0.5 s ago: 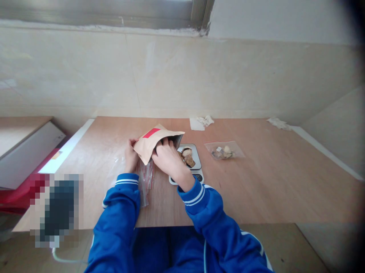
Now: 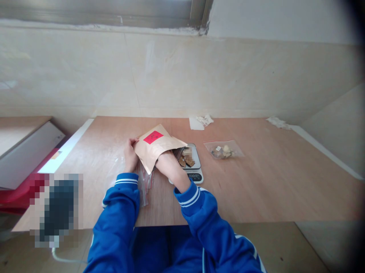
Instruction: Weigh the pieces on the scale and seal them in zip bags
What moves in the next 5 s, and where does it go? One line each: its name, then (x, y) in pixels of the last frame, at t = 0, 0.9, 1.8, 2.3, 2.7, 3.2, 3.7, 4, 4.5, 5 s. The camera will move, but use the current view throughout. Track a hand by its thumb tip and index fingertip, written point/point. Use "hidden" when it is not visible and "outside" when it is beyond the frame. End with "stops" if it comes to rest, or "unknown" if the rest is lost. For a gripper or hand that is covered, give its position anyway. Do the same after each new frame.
kraft paper pouch with red label: (156, 146) (156, 145) (155, 144) (157, 146) (157, 148) (157, 147) (156, 144) (156, 143) (144, 122) (145, 123)
brown dried peel piece: hidden hidden hidden hidden hidden hidden (180, 155) (188, 156) (194, 155) (194, 154)
left hand: (141, 146)/(139, 142) (142, 145)/(138, 141) (141, 145)/(138, 142) (142, 145)/(139, 142) (142, 146)/(139, 142) (142, 146)/(139, 142) (141, 145)/(138, 142) (141, 145)/(138, 142) (140, 142)/(135, 138) (141, 141)/(128, 134)
right hand: (147, 153)/(142, 145) (160, 159)/(157, 157) (167, 153)/(161, 149) (148, 156)/(145, 143) unknown

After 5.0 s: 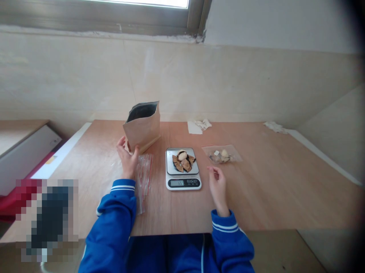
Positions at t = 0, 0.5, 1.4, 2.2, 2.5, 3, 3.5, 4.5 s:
kraft paper pouch with red label: (143, 128) (149, 134) (149, 134) (149, 134) (149, 134) (149, 134) (158, 149) (140, 123)
clear zip bag with red seal: hidden (139, 178) (149, 171) (156, 176) (152, 176) (157, 182) (165, 188) (165, 190)
left hand: (138, 146)/(125, 138) (137, 166)/(128, 158) (153, 192)/(155, 185) (160, 187)/(160, 187) (134, 178)/(134, 182) (141, 176)/(141, 177) (146, 177)/(148, 172) (145, 175)/(140, 167)
right hand: (210, 167)/(207, 169) (211, 179)/(209, 180) (170, 193)/(167, 186) (161, 184)/(165, 188) (176, 174)/(180, 182) (191, 161)/(192, 155) (182, 159)/(183, 157) (151, 98)/(147, 102)

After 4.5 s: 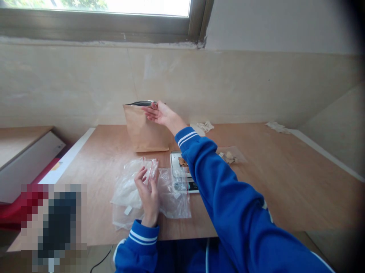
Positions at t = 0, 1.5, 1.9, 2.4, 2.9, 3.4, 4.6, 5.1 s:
clear zip bag with red seal: (173, 193) (175, 176) (158, 157) (145, 162) (142, 164) (144, 163) (162, 164) (163, 165)
left hand: (152, 179)/(147, 171) (166, 177)/(166, 165) (142, 165)/(147, 162) (133, 171)/(135, 170) (130, 172)/(132, 172) (132, 172)/(134, 171) (153, 166)/(154, 165) (153, 168)/(153, 166)
right hand: (156, 102)/(153, 106) (185, 172)/(187, 167) (201, 158)/(196, 159) (202, 167)/(203, 159) (197, 178)/(202, 161) (199, 175)/(200, 161) (196, 163)/(195, 159) (193, 162)/(195, 162)

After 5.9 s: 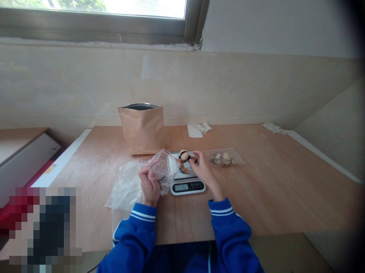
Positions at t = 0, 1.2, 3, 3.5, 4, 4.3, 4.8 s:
clear zip bag with red seal: (161, 168) (161, 169) (159, 168) (161, 168) (160, 169) (159, 170) (177, 184)
round pale dried piece: (184, 155) (184, 155) (184, 156) (183, 148) (157, 175) (156, 175) (181, 190)
left hand: (151, 173)/(150, 169) (149, 173)/(146, 170) (146, 171)/(146, 169) (147, 173)/(147, 168) (146, 173)/(146, 168) (145, 176)/(145, 172) (160, 172)/(155, 161)
right hand: (191, 159)/(192, 152) (183, 172)/(179, 167) (183, 159)/(180, 151) (182, 153)/(185, 145) (178, 157)/(174, 156) (165, 182)/(177, 165) (192, 179)/(185, 177)

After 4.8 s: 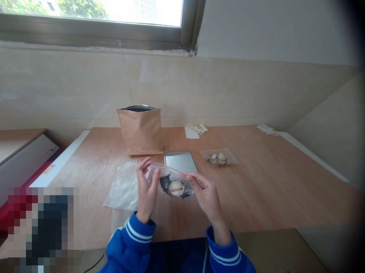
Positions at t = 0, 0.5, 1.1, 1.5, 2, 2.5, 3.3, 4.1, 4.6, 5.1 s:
clear zip bag with red seal: (173, 183) (177, 198) (178, 197) (180, 199) (180, 198) (181, 200) (180, 199) (183, 200) (180, 202) (180, 201)
round pale dried piece: (176, 188) (184, 202) (183, 201) (185, 202) (186, 201) (186, 203) (184, 202) (187, 204) (183, 206) (183, 206)
left hand: (157, 171)/(152, 160) (161, 187)/(163, 188) (158, 189)/(163, 186) (159, 189)/(160, 191) (159, 190)/(160, 190) (159, 191)/(160, 193) (162, 191)/(162, 189) (167, 195)/(166, 189) stops
right hand: (188, 177)/(180, 176) (192, 185)/(192, 193) (200, 189)/(196, 184) (203, 187)/(200, 188) (206, 188)/(200, 186) (207, 189)/(201, 191) (200, 189)/(198, 186) (201, 192)/(200, 188) (196, 193)/(195, 192) (195, 194)/(194, 194)

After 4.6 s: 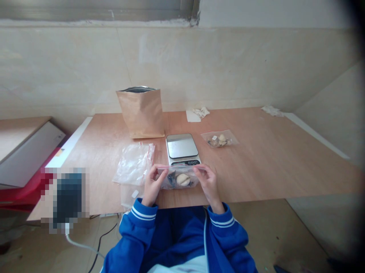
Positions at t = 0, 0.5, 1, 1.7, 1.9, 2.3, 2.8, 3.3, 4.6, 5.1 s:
left hand: (167, 171)/(167, 170) (167, 169)/(168, 168) (167, 170)/(167, 169) (170, 172)/(171, 172) (170, 172)/(171, 172) (171, 172)/(171, 173) stops
right hand: (195, 169)/(194, 168) (194, 170)/(193, 170) (196, 168)/(193, 169) (194, 170)/(192, 171) (193, 171)/(192, 170) (193, 171)/(194, 172) (189, 174)/(188, 173) (188, 174)/(187, 176) stops

